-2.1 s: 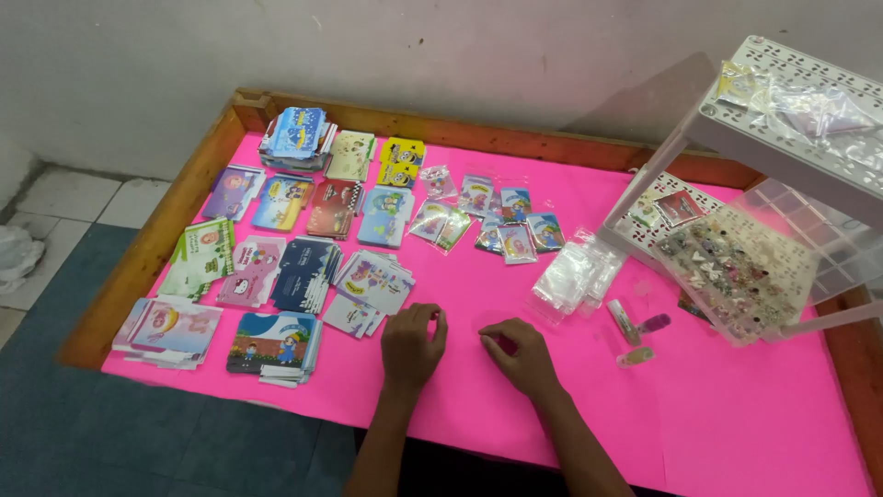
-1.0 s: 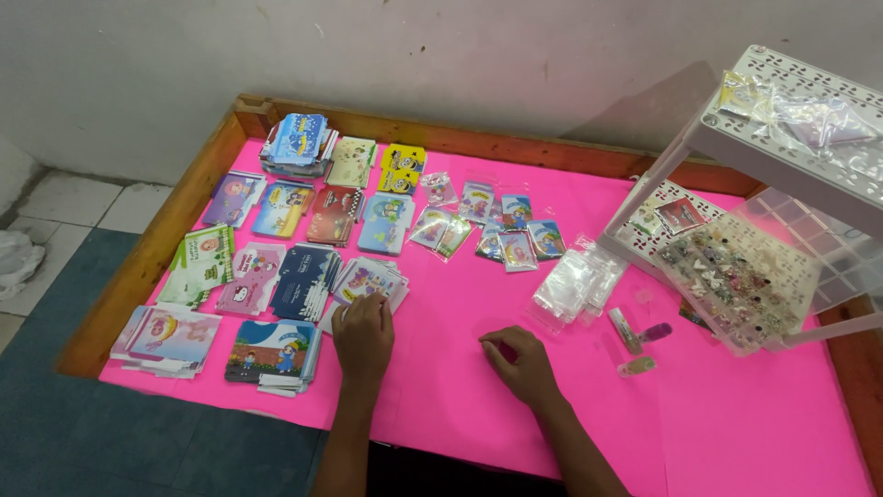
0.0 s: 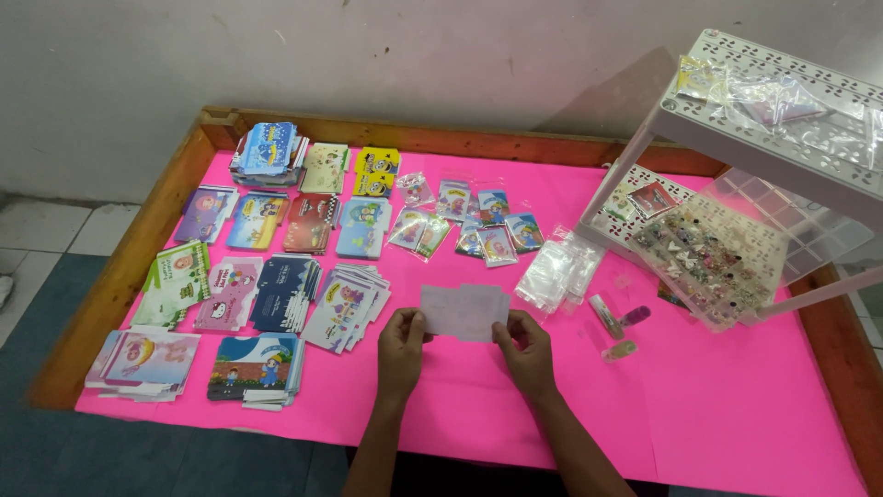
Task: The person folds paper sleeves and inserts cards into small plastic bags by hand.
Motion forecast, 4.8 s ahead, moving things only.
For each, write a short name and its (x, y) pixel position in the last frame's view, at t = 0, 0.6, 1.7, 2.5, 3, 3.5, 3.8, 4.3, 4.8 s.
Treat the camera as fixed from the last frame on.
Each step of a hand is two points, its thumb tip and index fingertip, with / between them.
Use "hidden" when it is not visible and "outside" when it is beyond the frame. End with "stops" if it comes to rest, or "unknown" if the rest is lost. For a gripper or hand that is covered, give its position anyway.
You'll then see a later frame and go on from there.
lavender cartoon paper sleeve: (464, 312) (467, 333) (455, 321) (458, 334) (468, 339) (448, 317) stops
left hand: (420, 317)/(427, 315) (448, 311)/(450, 306) (413, 328)/(422, 322) (460, 381)/(449, 355) (444, 345)/(440, 343) (449, 356)/(446, 351) (450, 349)/(446, 348) (445, 343)/(444, 334) (443, 340)/(443, 332)
right hand: (496, 325)/(493, 322) (496, 318)/(499, 298) (463, 337)/(466, 331) (479, 340)/(469, 333) (474, 364)/(458, 317) (466, 354)/(467, 349) (466, 346)/(468, 344) stops

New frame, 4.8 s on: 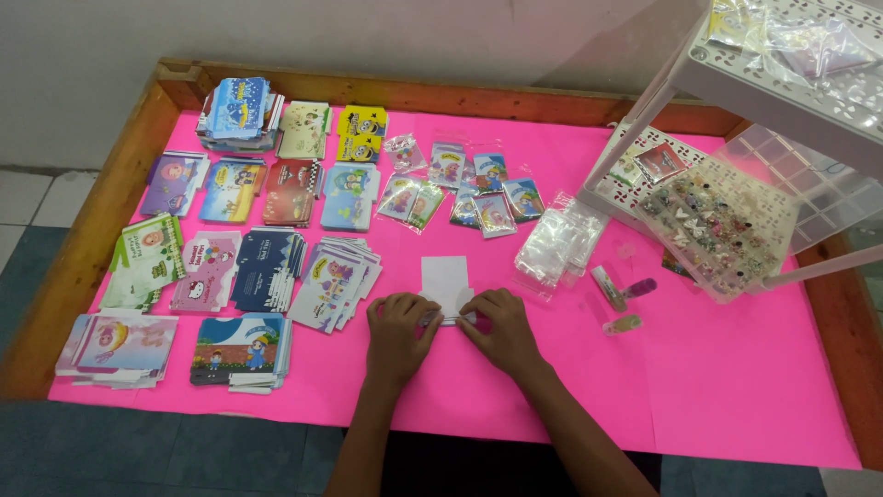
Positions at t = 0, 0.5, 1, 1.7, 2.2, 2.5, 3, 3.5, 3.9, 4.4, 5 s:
lavender cartoon paper sleeve: (446, 290) (446, 291) (447, 290) (446, 291) (447, 286) (442, 287) (463, 293) stops
left hand: (438, 318)/(437, 309) (426, 315)/(438, 312) (459, 320)/(442, 298) (436, 327)/(438, 293) (451, 329)/(456, 303) (445, 324)/(450, 321) (439, 340)/(442, 317) (445, 328)/(445, 323) (447, 323)/(450, 314) (449, 321)/(449, 314) (438, 321)/(451, 315)
right hand: (459, 322)/(463, 315) (470, 324)/(468, 319) (468, 324)/(467, 318) (470, 324)/(468, 318) (477, 320)/(463, 310) (473, 325)/(461, 304) (466, 321)/(464, 318) (462, 325)/(462, 320) (464, 318)/(464, 315) (464, 318)/(462, 310) (474, 317)/(468, 313)

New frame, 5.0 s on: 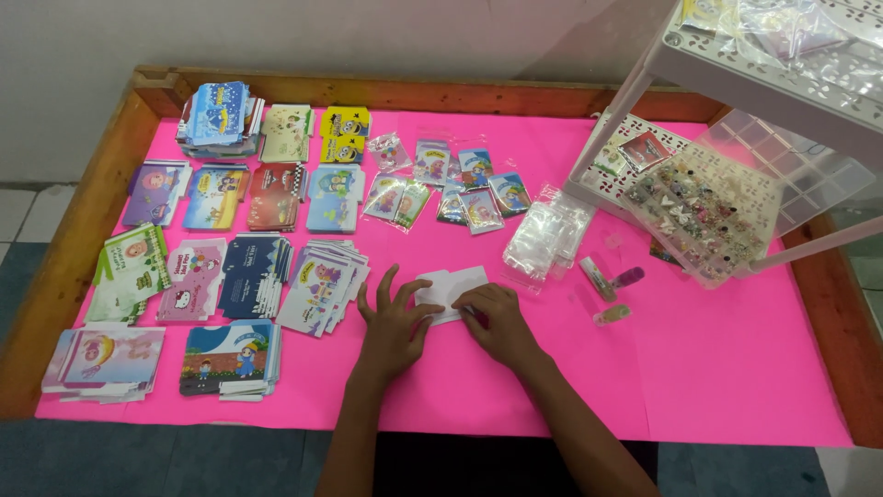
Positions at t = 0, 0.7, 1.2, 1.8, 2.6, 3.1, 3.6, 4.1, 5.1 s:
left hand: (427, 320)/(441, 314) (444, 319)/(437, 311) (404, 304)/(405, 289) (430, 315)/(422, 297) (417, 320)/(419, 307) (421, 319)/(414, 311) (426, 324)/(425, 310) (425, 324)/(424, 317) (431, 320)/(424, 316)
right hand: (464, 314)/(457, 310) (460, 316)/(455, 310) (454, 316)/(455, 311) (443, 318)/(450, 312) (473, 299)/(482, 277) (455, 301)/(460, 284) (459, 294)/(460, 283) (443, 330)/(440, 311) (444, 326)/(440, 318)

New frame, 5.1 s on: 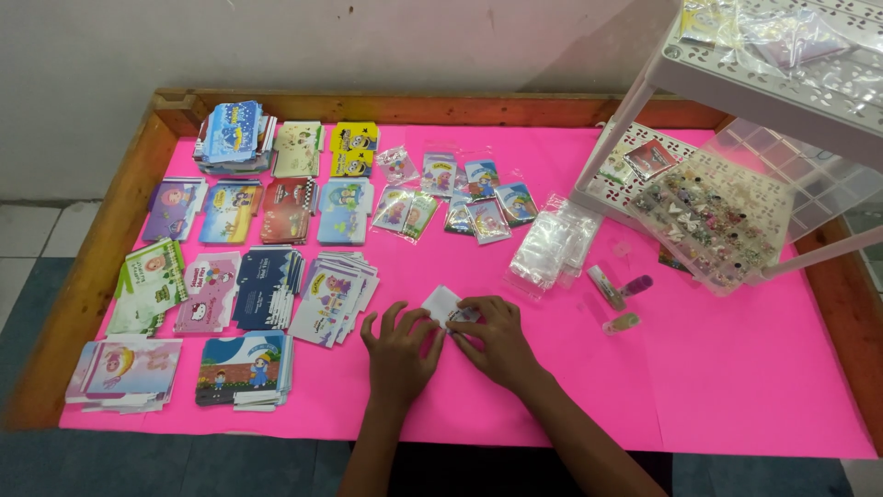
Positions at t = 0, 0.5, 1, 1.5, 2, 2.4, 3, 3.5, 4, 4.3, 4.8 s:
left hand: (441, 332)/(434, 327) (445, 324)/(432, 327) (446, 325)/(432, 327) (446, 325)/(434, 327) (446, 325)/(434, 326) (450, 316)/(445, 308) (462, 320)/(458, 294) (444, 311)/(445, 285) stops
right hand: (454, 337)/(450, 330) (465, 323)/(459, 314) (473, 327)/(468, 310) (472, 342)/(470, 308) (461, 334)/(473, 308) (461, 334)/(473, 307) (464, 335)/(474, 309) (467, 335)/(474, 309) (473, 329)/(476, 316) (477, 327)/(480, 321) (457, 329)/(458, 317)

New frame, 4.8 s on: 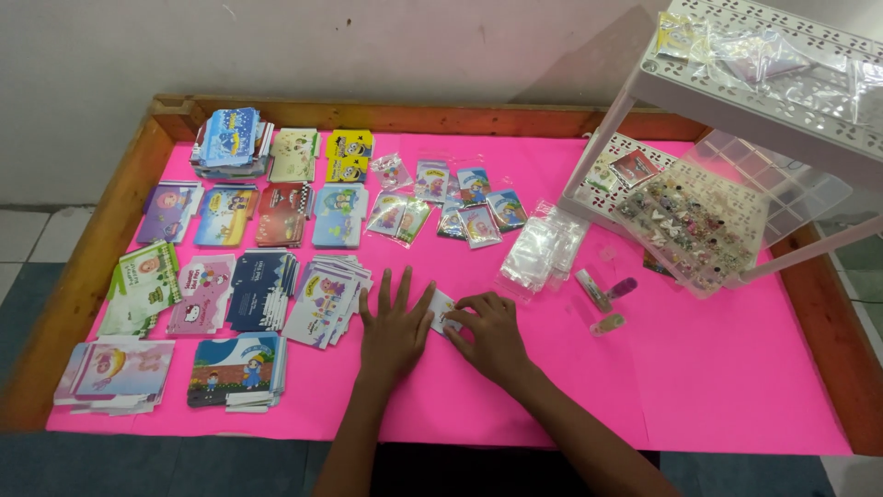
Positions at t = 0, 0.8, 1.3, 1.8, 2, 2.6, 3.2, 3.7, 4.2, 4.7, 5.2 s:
yellowish glue stick with white end: (607, 324) (607, 324) (607, 324) (607, 324) (606, 324) (584, 314) (470, 302) (452, 322) (459, 320) (486, 321) (471, 309)
left hand: (430, 313)/(433, 286) (440, 328)/(439, 302) (435, 324)/(439, 301) (433, 316)/(433, 307) (430, 316)/(434, 303) (425, 318)/(430, 306) (424, 318)/(428, 307) (424, 318)/(429, 307) (424, 312)/(428, 305) stops
right hand: (448, 330)/(449, 319) (456, 323)/(458, 325) (463, 312)/(461, 300) (617, 335)/(662, 329) (589, 334)/(633, 331) (591, 327)/(584, 300) (464, 312)/(471, 302) (450, 331)/(456, 316) (454, 328)/(461, 313) (481, 329)/(483, 314) (470, 321)/(473, 307)

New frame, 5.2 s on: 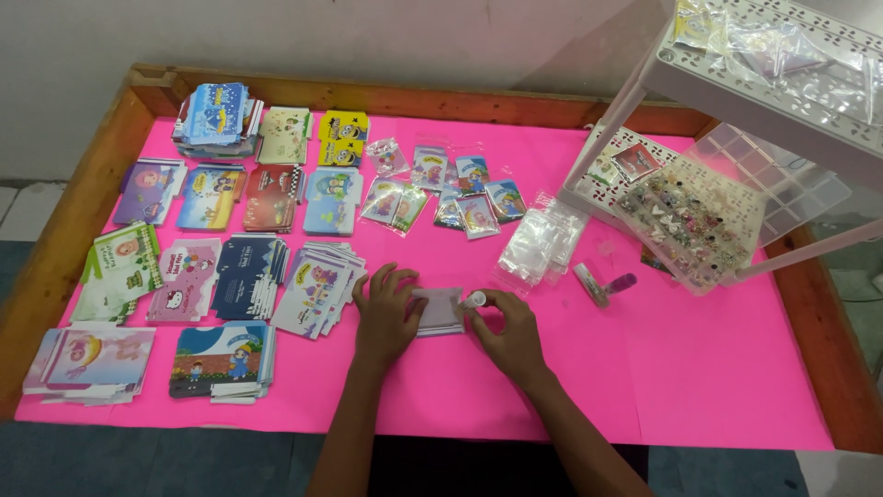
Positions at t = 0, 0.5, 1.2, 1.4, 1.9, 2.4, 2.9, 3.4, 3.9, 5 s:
yellowish glue stick with white end: (472, 301) (475, 309) (513, 298) (551, 307) (620, 320) stops
left hand: (424, 300)/(419, 295) (425, 299)/(420, 295) (424, 300)/(420, 296) (425, 301)/(420, 295) (427, 299)/(425, 298) (448, 321)/(435, 290) (433, 314)/(432, 313) (433, 317)/(433, 311) (432, 327)/(432, 309) (446, 327)/(444, 300)
right hand: (471, 313)/(474, 299) (473, 319)/(477, 303) (517, 302)/(516, 295) (559, 314)/(548, 297) (604, 325)/(619, 318) (596, 334)/(626, 314) (523, 325)/(525, 309) (453, 326)/(449, 309) (463, 326)/(454, 310) (461, 312)/(458, 297)

